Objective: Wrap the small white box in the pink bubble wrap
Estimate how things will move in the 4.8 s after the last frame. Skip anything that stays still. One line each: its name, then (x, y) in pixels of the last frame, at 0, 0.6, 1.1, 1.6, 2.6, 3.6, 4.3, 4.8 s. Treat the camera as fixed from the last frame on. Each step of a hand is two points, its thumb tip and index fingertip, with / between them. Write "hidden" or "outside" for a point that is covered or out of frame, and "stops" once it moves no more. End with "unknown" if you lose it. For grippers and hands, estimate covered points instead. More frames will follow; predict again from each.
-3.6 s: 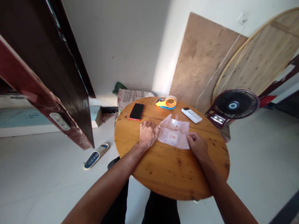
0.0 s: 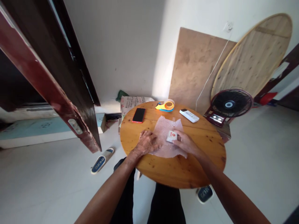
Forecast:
small white box: (172, 136) (200, 138) (200, 138) (200, 138) (200, 138) (200, 138) (198, 131) (197, 125)
left hand: (160, 145)/(158, 138) (160, 147)/(157, 139) (160, 147)/(158, 138) (163, 133)/(163, 131) (160, 129)/(160, 125) (167, 140)/(169, 135) (168, 146)/(170, 134) (168, 147)/(170, 131)
right hand: (173, 141)/(171, 132) (200, 140)/(203, 133) (163, 136)/(162, 130) (174, 131)/(174, 127) (175, 131)/(175, 127) (178, 130)/(177, 126) (189, 133)/(192, 124) (195, 129)/(194, 122)

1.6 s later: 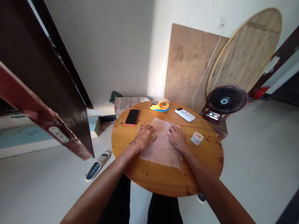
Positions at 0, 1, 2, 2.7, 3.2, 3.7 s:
pink bubble wrap sheet: (162, 145) (162, 140) (163, 139) (162, 136) (159, 136) (158, 136)
small white box: (197, 138) (197, 138) (197, 138) (194, 132) (191, 126) (161, 130)
left hand: (156, 136)/(157, 133) (154, 131)/(155, 127) (162, 143)/(164, 137) (163, 149)/(165, 136) (163, 150)/(165, 133) (164, 148)/(167, 132)
right hand: (169, 132)/(169, 127) (170, 132)/(170, 127) (173, 131)/(172, 126) (184, 134)/(187, 124) (190, 131)/(188, 123) (161, 131)/(158, 128)

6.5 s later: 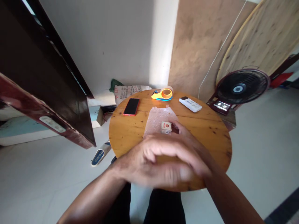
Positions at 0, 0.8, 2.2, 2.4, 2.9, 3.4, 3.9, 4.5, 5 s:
pink bubble wrap sheet: (161, 124) (164, 121) (166, 125) (166, 124) (167, 126) (164, 125) (162, 126) (159, 125) (164, 124)
left hand: (161, 163)/(165, 152) (159, 129)/(161, 130) (168, 127)/(162, 129) (168, 127)/(162, 130) (167, 128)/(162, 127) (166, 127)/(163, 124) (155, 127)/(156, 122) (152, 129)/(147, 127) (161, 126)/(158, 127)
right hand: (169, 133)/(167, 122) (178, 127)/(173, 119) (174, 128)/(172, 129) (174, 127)/(172, 129) (173, 128)/(176, 131) (170, 131)/(168, 130) (166, 134)/(164, 132) (166, 134)/(162, 128) (166, 134)/(163, 131)

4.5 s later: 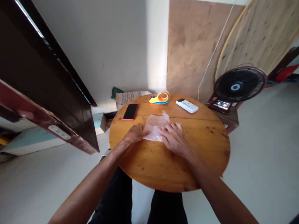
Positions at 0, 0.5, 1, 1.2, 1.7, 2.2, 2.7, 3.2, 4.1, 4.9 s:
pink bubble wrap sheet: (156, 128) (161, 126) (162, 125) (162, 124) (166, 127) (167, 127) (163, 126) (160, 127) (159, 127) (162, 128)
left hand: (149, 132)/(145, 130) (157, 128)/(154, 130) (159, 134)/(162, 136) (161, 135)/(162, 136) (162, 136)/(165, 134) (163, 137)/(166, 133) (163, 137)/(166, 133) (162, 137)/(164, 130) (162, 134)/(161, 135) (161, 136)/(165, 129)
right hand: (162, 135)/(158, 130) (162, 135)/(159, 133) (165, 137)/(161, 124) (168, 137)/(162, 124) (175, 129)/(171, 124) (174, 134)/(176, 127) (167, 129)/(168, 126) (166, 133)/(165, 127) (166, 131)/(158, 126) (163, 127)/(163, 132)

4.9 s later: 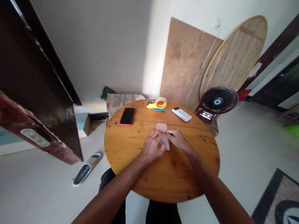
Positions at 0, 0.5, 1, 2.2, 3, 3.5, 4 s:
pink bubble wrap sheet: (164, 136) (163, 135) (163, 133) (164, 135) (164, 142) (164, 147) (163, 147)
left hand: (163, 144)/(167, 137) (163, 143)/(167, 140) (163, 144)/(166, 142) (161, 143)/(164, 138) (162, 143)/(161, 134) (160, 146)/(161, 142) (161, 149)/(163, 145)
right hand: (164, 135)/(164, 139) (167, 131)/(169, 132) (163, 128)/(165, 130) (166, 133)/(164, 133) (167, 141)/(163, 140) (167, 150)/(162, 142) (169, 150)/(164, 146)

